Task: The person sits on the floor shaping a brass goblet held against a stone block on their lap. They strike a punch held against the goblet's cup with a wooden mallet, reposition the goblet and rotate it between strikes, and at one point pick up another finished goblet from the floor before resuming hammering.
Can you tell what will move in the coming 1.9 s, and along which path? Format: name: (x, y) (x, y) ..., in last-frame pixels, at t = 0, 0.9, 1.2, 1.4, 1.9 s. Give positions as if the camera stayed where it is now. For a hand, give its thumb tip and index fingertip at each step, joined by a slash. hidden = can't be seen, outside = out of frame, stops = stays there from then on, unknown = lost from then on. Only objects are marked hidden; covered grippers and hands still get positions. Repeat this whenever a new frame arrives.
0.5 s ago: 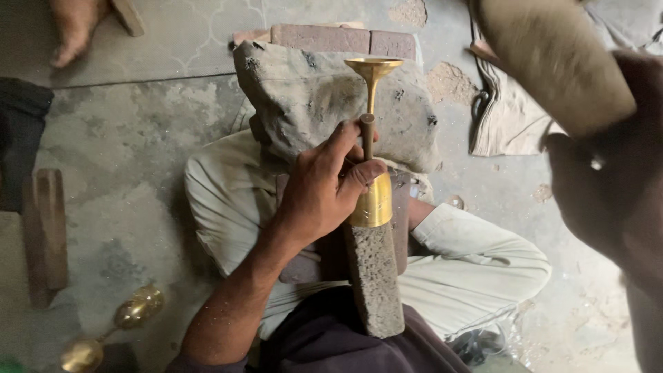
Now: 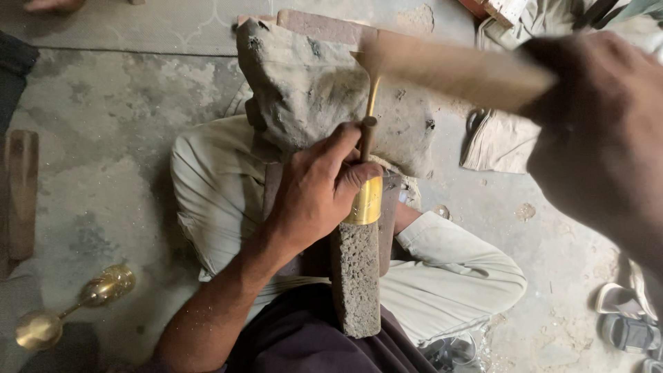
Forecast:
wooden mallet: (466, 75) (431, 81) (431, 126) (410, 89) (428, 109)
metal punch: (367, 140) (346, 164) (345, 172) (339, 174) (343, 180)
brass goblet: (366, 155) (364, 158) (365, 167) (362, 161) (365, 171)
left hand: (381, 166)/(366, 133) (369, 182)/(353, 160) (366, 183)/(350, 167) (367, 186)/(351, 176) (368, 193)/(351, 180)
right hand: (545, 105)/(523, 71) (533, 97)/(492, 75) (532, 107)/(501, 76) (533, 116)/(490, 98) (525, 128)/(501, 96)

